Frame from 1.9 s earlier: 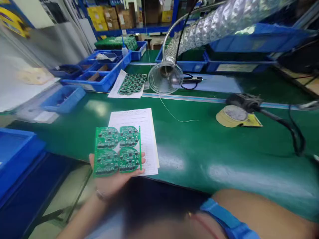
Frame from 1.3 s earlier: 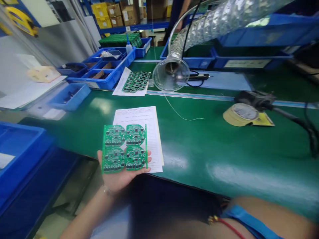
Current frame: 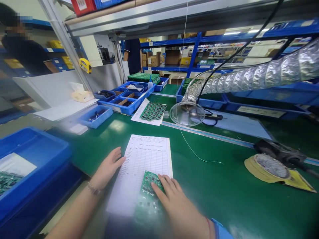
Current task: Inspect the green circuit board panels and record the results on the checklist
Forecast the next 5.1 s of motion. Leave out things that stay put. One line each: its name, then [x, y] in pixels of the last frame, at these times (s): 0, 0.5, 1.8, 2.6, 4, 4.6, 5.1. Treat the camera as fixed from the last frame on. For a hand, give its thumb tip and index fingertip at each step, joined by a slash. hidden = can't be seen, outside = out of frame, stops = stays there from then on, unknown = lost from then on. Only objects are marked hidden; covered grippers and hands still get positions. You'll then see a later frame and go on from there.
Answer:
square green four-board circuit panel: [152, 193] [153, 194] [154, 200] [155, 190] [13, 169] [25, 166] [25, 166]
white paper checklist: [142, 174] [140, 177] [144, 177] [152, 198] [13, 169] [31, 160] [31, 160]
left hand: [124, 156]/[121, 147] [128, 161]/[127, 154] [129, 162]/[130, 157] [138, 175]/[140, 167] outside [116, 135]/[117, 129] [150, 126]/[150, 125]
right hand: [162, 223]/[152, 185] [159, 225]/[155, 187] [168, 238]/[159, 187] [164, 226]/[155, 180] unknown

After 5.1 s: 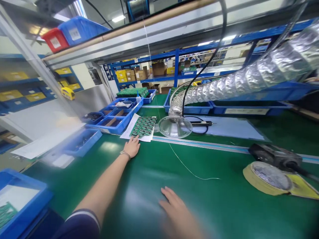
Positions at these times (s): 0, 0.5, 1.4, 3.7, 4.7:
white paper checklist: [138, 129] [135, 135] [123, 206] [126, 202] [126, 204]
long green panel of round circuit boards: hidden hidden [145, 167] [192, 198] hidden
long green panel of round circuit boards: [143, 126] [140, 131] [125, 194] [213, 195] hidden
left hand: [140, 144]/[140, 142] [135, 151]/[137, 148] [107, 207]/[110, 191] outside/[136, 215] outside/[136, 216]
right hand: [165, 225]/[158, 204] [164, 224]/[158, 204] [151, 185]/[154, 165] [211, 211]/[203, 197] unknown

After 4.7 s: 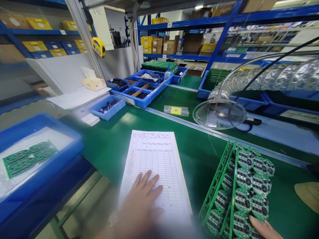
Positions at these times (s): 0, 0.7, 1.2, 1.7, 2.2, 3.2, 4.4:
white paper checklist: [155, 176] [155, 176] [148, 168] [157, 182] stops
long green panel of round circuit boards: hidden hidden [213, 192] [234, 184] [200, 197] [206, 214] [222, 228]
long green panel of round circuit boards: hidden hidden [245, 205] [224, 179] [171, 177] [174, 189] [188, 191]
left hand: [160, 210]/[164, 189] [150, 218]/[157, 209] [142, 213]/[148, 193] outside/[216, 190] [185, 198]/[183, 179] [185, 217]/[185, 191] [206, 217]/[196, 190]

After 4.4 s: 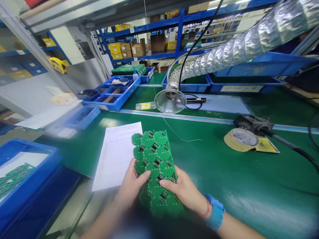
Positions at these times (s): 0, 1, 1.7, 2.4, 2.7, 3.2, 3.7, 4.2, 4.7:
long green panel of round circuit boards: [140, 157] [139, 156] [139, 156] [140, 164] [138, 167] [137, 167] [138, 167] [140, 174] [140, 176]
left hand: [151, 168]/[147, 156] [151, 162]/[145, 151] [151, 163]/[144, 150] [145, 147]/[133, 132] [147, 146]/[135, 132] [141, 140]/[135, 133] [141, 140]/[135, 131] [155, 140]/[155, 138] [155, 137]/[151, 134]
right hand: [161, 181]/[158, 165] [162, 184]/[158, 165] [163, 185]/[158, 163] [162, 184]/[158, 164] [162, 185]/[157, 163] [161, 186]/[157, 165] [162, 188]/[157, 167] stops

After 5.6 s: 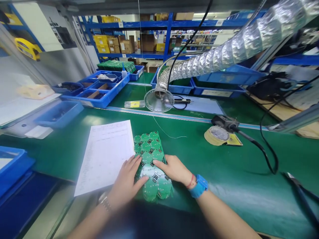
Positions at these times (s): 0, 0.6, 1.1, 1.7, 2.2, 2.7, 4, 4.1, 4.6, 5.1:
long green panel of round circuit boards: [155, 165] [158, 167] [177, 141] [170, 140] [171, 141] [170, 139] [176, 133] [176, 133] [173, 131] [173, 129]
long green panel of round circuit boards: [140, 151] [147, 147] [158, 178] stops
left hand: [146, 177]/[143, 158] [148, 174]/[144, 156] [168, 151]/[170, 139] [162, 152]/[164, 142] [163, 153]/[165, 144] [162, 150]/[164, 138] [161, 157]/[159, 140] [161, 157]/[158, 140] [172, 160]/[160, 136] [169, 158]/[156, 135]
right hand: [154, 161]/[157, 164] [164, 151]/[167, 158] [189, 144]/[189, 150] [177, 150]/[176, 152] [176, 151]/[174, 148] [176, 151]/[173, 147] [184, 144]/[180, 144] [184, 144]/[181, 145] [177, 148]/[173, 148] [173, 153]/[173, 146]

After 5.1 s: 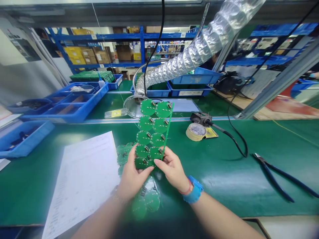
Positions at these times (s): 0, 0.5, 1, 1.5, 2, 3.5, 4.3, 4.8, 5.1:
long green panel of round circuit boards: [153, 134] [153, 136] [153, 137] [153, 136] [153, 137] [159, 142] [160, 141] [165, 146] [166, 146]
left hand: [152, 165]/[138, 143] [152, 166]/[138, 143] [151, 166]/[138, 144] [151, 165]/[137, 144] [151, 166]/[137, 144] [152, 167]/[141, 146] [152, 167]/[141, 147] [152, 169]/[145, 149] [153, 170]/[146, 149]
right hand: [155, 159]/[154, 152] [155, 160]/[154, 153] [155, 161]/[153, 152] [154, 161]/[153, 152] [154, 161]/[153, 152] [168, 146]/[166, 147] [169, 149]/[165, 146] [182, 141]/[178, 143] [182, 141]/[181, 147]

